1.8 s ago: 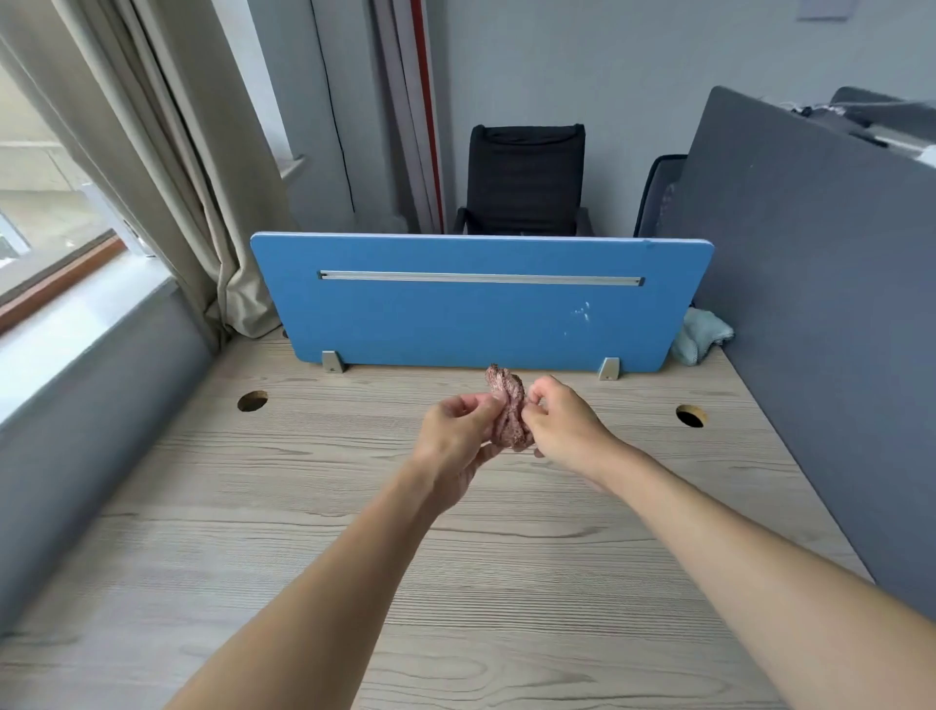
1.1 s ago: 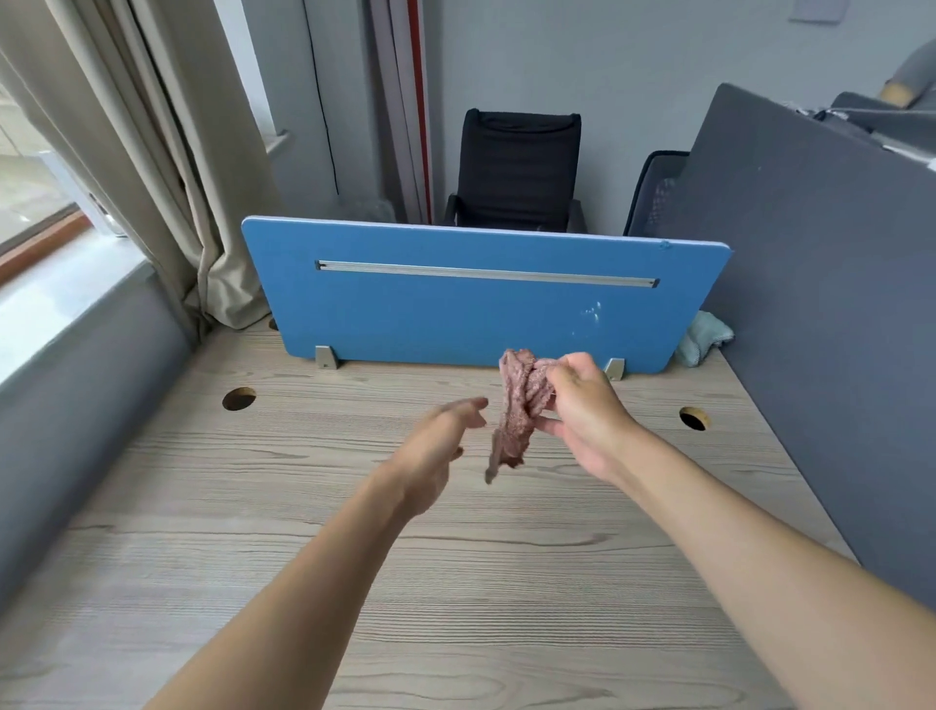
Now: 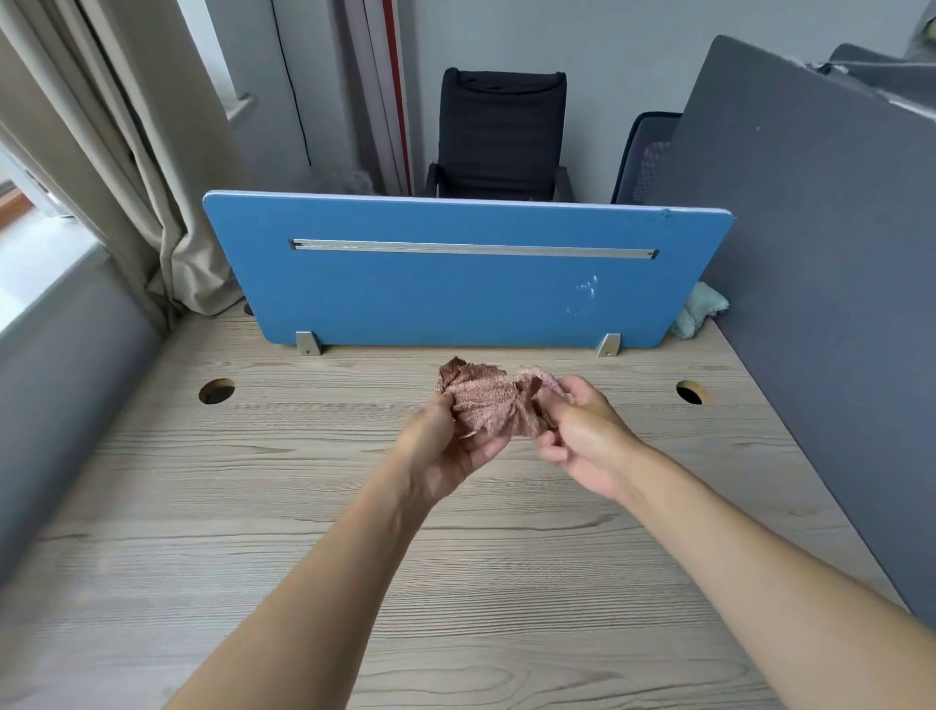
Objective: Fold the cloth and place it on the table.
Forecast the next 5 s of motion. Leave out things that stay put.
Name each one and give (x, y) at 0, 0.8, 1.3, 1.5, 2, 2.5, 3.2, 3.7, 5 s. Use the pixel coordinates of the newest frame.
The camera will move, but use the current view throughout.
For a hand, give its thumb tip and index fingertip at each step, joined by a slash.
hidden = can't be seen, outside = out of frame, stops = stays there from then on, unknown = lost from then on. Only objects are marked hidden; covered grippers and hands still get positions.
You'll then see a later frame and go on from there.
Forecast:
pink cloth: (497, 401) (503, 466) (508, 541) (512, 537) (507, 520) (504, 507) (505, 514) (504, 516) (502, 483)
left hand: (453, 397)/(483, 405) (442, 477)/(442, 442) (442, 535)/(442, 510) (485, 514)/(467, 478) (461, 458)/(461, 475) (448, 474)/(449, 454) (449, 566)/(460, 548) (446, 578)/(446, 581) (449, 484)/(461, 468)
right hand: (541, 398)/(535, 396) (560, 462)/(548, 434) (573, 540)/(569, 530) (540, 504)/(564, 493) (549, 476)/(553, 475) (546, 512)/(548, 497) (587, 582)/(570, 574) (565, 573)/(554, 563) (547, 484)/(551, 488)

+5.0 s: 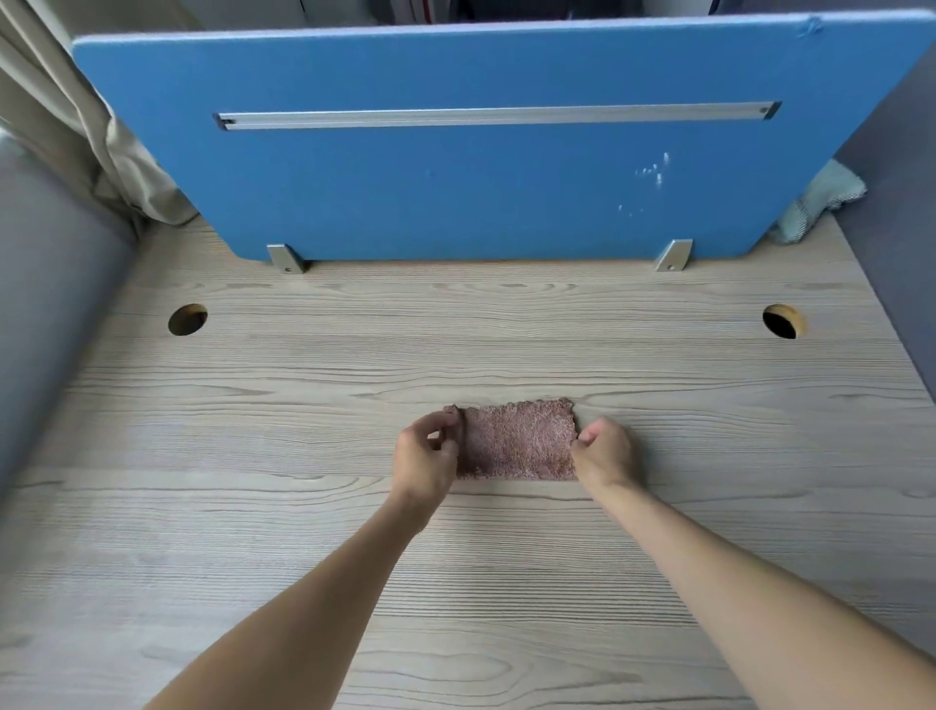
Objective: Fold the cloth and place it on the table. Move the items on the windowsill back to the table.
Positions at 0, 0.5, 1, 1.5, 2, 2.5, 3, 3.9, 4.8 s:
pink cloth: (515, 441) (518, 448) (506, 443) (465, 444) (488, 467) (502, 490) hidden hidden hidden
left hand: (447, 442)/(462, 423) (448, 457)/(450, 421) (491, 430)/(497, 451) (446, 457)/(427, 445) (473, 474)/(462, 481) (409, 483)/(421, 487) outside unknown
right hand: (572, 441)/(576, 447) (556, 462)/(579, 468) (529, 441)/(538, 449) (492, 458)/(501, 436) (495, 474)/(500, 474) (507, 468)/(516, 449) outside unknown

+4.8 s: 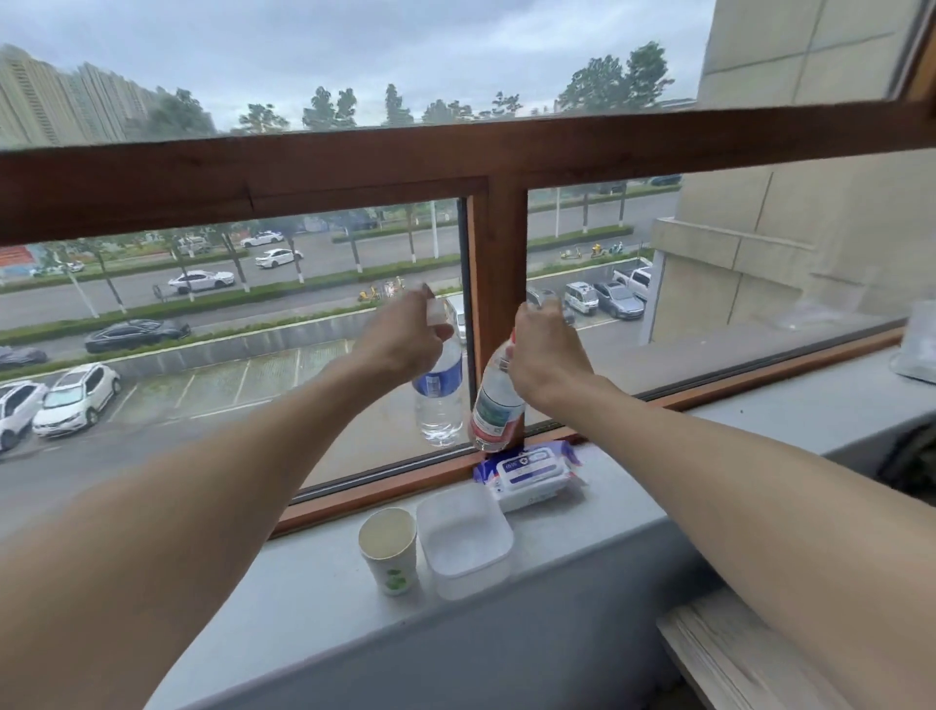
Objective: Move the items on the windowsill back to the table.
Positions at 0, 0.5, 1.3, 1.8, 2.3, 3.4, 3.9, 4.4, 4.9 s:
water bottle with white cap and blue label: (437, 378) (854, 502) outside outside outside stops
water bottle with red cap: (499, 395) outside outside outside outside hidden hidden outside outside
paper cup: (389, 550) hidden hidden hidden hidden (397, 548) (482, 499) (933, 691) outside
white plastic container: (465, 539) hidden hidden hidden hidden (461, 537) (539, 527) outside outside
left hand: (449, 326)/(436, 307) (888, 447)/(864, 417) outside outside outside (397, 557)/(382, 559) (477, 494)/(471, 493) (932, 698)/(921, 696) outside
right hand: (522, 347)/(524, 325) outside outside outside outside (494, 577)/(474, 563) (568, 530)/(567, 525) outside outside

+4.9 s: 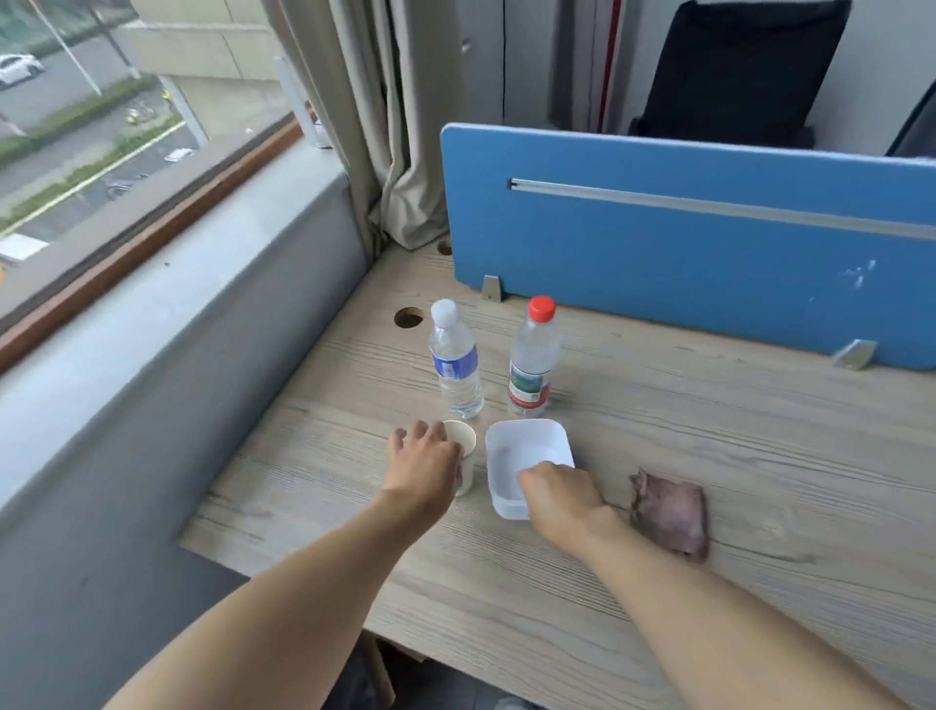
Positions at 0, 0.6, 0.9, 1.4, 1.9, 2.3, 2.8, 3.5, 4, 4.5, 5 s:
pink cloth: (670, 514) (670, 514) (670, 514) (670, 514) (670, 514) (670, 514) (670, 514) (670, 514) (670, 514) (668, 513) (843, 590)
paper cup: (461, 454) (464, 457) (455, 464) (443, 469) stops
pack of wet wipes: outside outside outside outside outside outside outside (637, 390) (621, 424) stops
left hand: (457, 459)/(455, 453) (456, 468)/(451, 443) (437, 476)/(436, 459) (418, 479)/(426, 449) outside outside outside (541, 450)/(551, 464) (596, 577)/(597, 555) (656, 570)/(652, 533) (820, 576)/(789, 589)
right hand: (553, 498)/(537, 491) (542, 494)/(535, 488) (522, 492)/(519, 485) (462, 470)/(459, 457) (55, 475)/(67, 473) outside outside (625, 399)/(661, 409) (663, 435)/(668, 447) (668, 531)/(680, 534) (843, 600)/(832, 587)

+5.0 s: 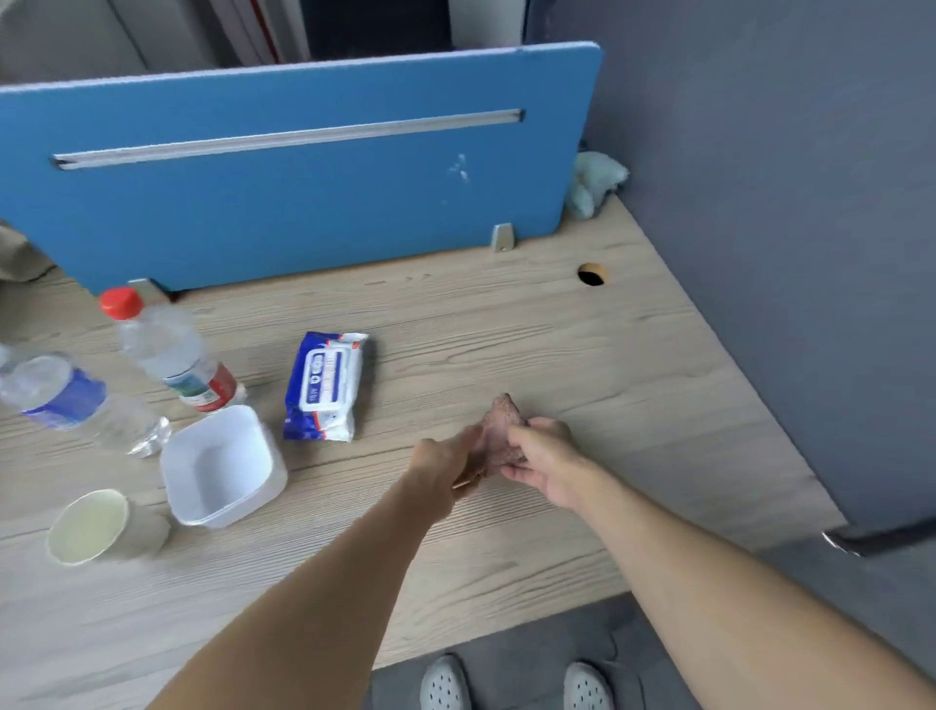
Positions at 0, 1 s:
pink cloth: (496, 436) (804, 474)
left hand: (487, 433)/(476, 455) (804, 516)/(815, 502)
right hand: (506, 442)/(496, 437) (826, 507)/(815, 499)

